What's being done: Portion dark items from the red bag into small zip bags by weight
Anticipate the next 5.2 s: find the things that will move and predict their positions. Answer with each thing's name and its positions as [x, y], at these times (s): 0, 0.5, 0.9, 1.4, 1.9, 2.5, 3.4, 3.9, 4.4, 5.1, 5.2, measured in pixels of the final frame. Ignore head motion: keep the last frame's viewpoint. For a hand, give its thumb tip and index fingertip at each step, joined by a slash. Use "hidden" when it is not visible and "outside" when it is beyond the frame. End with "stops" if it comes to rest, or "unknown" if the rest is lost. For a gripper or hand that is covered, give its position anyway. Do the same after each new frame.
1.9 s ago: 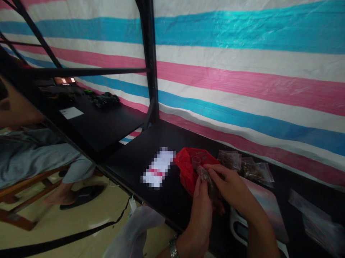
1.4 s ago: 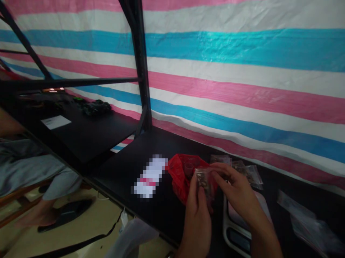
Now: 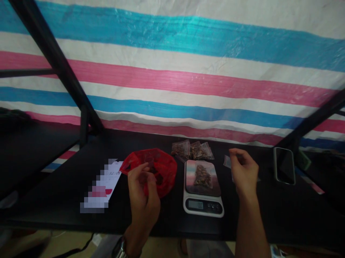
filled small zip bag: [203, 177] [203, 177] [203, 177] [164, 176] [154, 174] [155, 173] [156, 173] [157, 173] [157, 173] [162, 162] [174, 152]
right hand: [231, 152]/[228, 150] [211, 158]/[207, 157] [206, 160]/[202, 156] [164, 168]/[167, 154] [158, 166]/[162, 151] [158, 164]/[163, 154] [157, 165]/[160, 153] [158, 164]/[164, 151] [155, 165]/[159, 155] [165, 149]/[170, 145] [176, 140]/[183, 138]

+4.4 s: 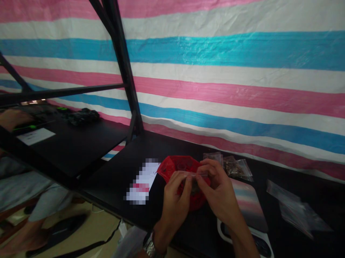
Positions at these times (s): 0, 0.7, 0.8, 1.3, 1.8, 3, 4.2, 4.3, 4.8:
red plastic bag: [181, 169] [181, 169] [181, 169] [181, 169] [181, 169] [181, 169] [185, 170] [184, 174] [191, 182]
filled small zip bag: [194, 182] [199, 171] [210, 163] stops
small clear zip bag: hidden hidden hidden hidden [291, 208] [177, 189] [182, 204] [179, 210] [176, 208]
left hand: [190, 176]/[195, 178] [178, 175]/[181, 167] [171, 173]/[176, 168] [167, 174]/[174, 172] [182, 182]/[190, 183] [183, 183]/[180, 173] [187, 203]/[191, 194] [184, 212]/[188, 205] [188, 209]/[190, 204]
right hand: [195, 173]/[199, 164] [206, 159]/[210, 155] [217, 152]/[222, 151] [259, 168]/[261, 164] [285, 209]/[287, 208] [200, 181]/[194, 179] [202, 188]/[192, 184] [199, 202]/[184, 187] [206, 206]/[198, 209]

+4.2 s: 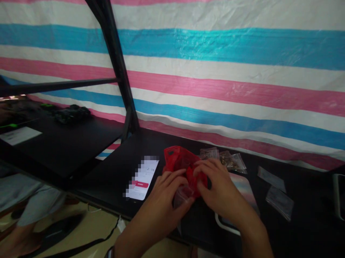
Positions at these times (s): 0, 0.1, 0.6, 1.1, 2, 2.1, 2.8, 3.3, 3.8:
red plastic bag: [183, 166] [182, 169] [190, 177] [187, 177] [189, 176] [189, 176] [192, 176] [193, 173] [194, 165]
small clear zip bag: [182, 199] [178, 204] [176, 202] [201, 228] [204, 236] [203, 236] [206, 225] [202, 216] [190, 199]
small clear plastic cup: [182, 166] [182, 166] hidden hidden [195, 184] [201, 188] [204, 182] [205, 176] [199, 180]
left hand: [187, 197]/[190, 188] [184, 206]/[187, 198] [187, 202]/[189, 197] [202, 237]/[206, 217] [204, 244]/[212, 221] [201, 243]/[207, 220] [206, 232]/[206, 211] [207, 218]/[210, 209] [198, 195]/[196, 188]
right hand: [200, 182]/[190, 179] [197, 196]/[183, 182] [204, 199]/[197, 202] [199, 175]/[191, 170] [199, 191]/[190, 186] [206, 193]/[197, 189] [203, 188]/[201, 186] [206, 182]/[201, 176] [194, 186]/[191, 180]

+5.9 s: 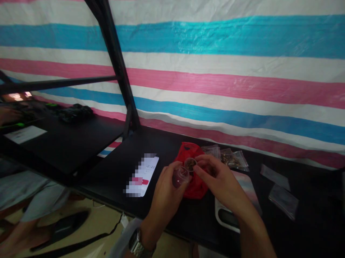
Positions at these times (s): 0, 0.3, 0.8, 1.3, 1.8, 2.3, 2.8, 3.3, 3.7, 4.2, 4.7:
red plastic bag: [192, 166] [192, 166] [192, 166] [187, 173] [192, 181] [195, 183] [195, 183] [188, 172] [187, 171] [187, 169] [186, 168]
small clear zip bag: [181, 176] [178, 175] [170, 174] [167, 171] [165, 170] [181, 177] [177, 176] [195, 205] [194, 203] [192, 202] [185, 204]
small clear plastic cup: [190, 166] [184, 167] [195, 168] [188, 169] [191, 167] [194, 163] [184, 162] [201, 175] [197, 176] [199, 171] [187, 172]
left hand: [187, 176]/[183, 164] [182, 176]/[179, 163] [178, 169]/[172, 164] [178, 163]/[173, 164] [175, 162]/[169, 162] [190, 177]/[182, 165] [186, 174]/[178, 163] [203, 204]/[200, 194] [201, 202]/[200, 195] [197, 202]/[198, 194] [191, 202]/[191, 195]
right hand: [194, 166]/[192, 161] [188, 173]/[183, 165] [191, 167]/[191, 166] [185, 171]/[183, 171] [184, 171]/[182, 171] [196, 164]/[196, 163] [191, 168]/[187, 158] [202, 178]/[197, 174] [194, 181]/[192, 178] [194, 172]/[193, 171] [186, 176]/[182, 171]

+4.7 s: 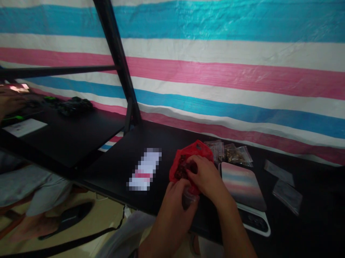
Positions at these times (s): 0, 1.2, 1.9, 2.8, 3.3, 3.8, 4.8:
red plastic bag: [190, 162] [196, 177] stops
small clear zip bag: [189, 198] [178, 179] [172, 175] [172, 174] [166, 172] [174, 180] [172, 177]
small clear plastic cup: [190, 167] [184, 171] [195, 165] [195, 161] [196, 164] [189, 179] [190, 165]
left hand: [194, 196]/[194, 190] [189, 177]/[182, 167] [182, 172]/[176, 166] [182, 170]/[177, 166] [176, 166]/[170, 163] [184, 174]/[180, 165] [180, 171]/[179, 168]
right hand: [189, 171]/[185, 165] [191, 176]/[185, 166] [195, 167]/[192, 162] [195, 162]/[191, 158] [202, 170]/[194, 165] [186, 191]/[179, 186] [188, 166]/[185, 162]

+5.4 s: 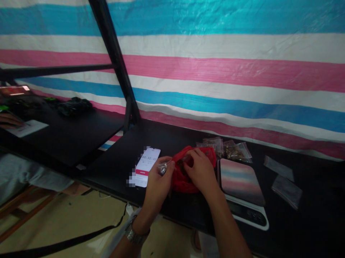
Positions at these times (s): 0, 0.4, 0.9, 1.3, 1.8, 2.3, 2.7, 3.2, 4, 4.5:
red plastic bag: [190, 172] [192, 176] [197, 184] [197, 183] [197, 186] [195, 184] [198, 186] [198, 186] [187, 178] [188, 169]
small clear zip bag: [163, 169] [163, 167] [171, 173] [169, 178] [172, 183] [163, 170] [162, 168] [181, 174] [196, 214] [177, 190]
small clear plastic cup: [187, 161] [191, 169] [196, 170] [193, 173] [198, 175] [200, 180] [197, 170] [186, 164] [195, 174] [194, 175]
left hand: [176, 160]/[172, 159] [176, 157]/[171, 157] [185, 165]/[180, 164] [176, 159]/[172, 159] [182, 168]/[179, 168] [177, 159]/[170, 158] [173, 161]/[162, 151] [187, 174]/[181, 156] [205, 211]/[195, 184] [191, 182]/[184, 171]
right hand: [186, 162]/[183, 158] [189, 173]/[185, 168] [197, 176]/[190, 171] [198, 176]/[195, 173] [205, 183]/[196, 176] [204, 190]/[195, 183] [201, 171]/[197, 166] [194, 171]/[186, 162] [200, 183]/[190, 174] [197, 184]/[190, 177]

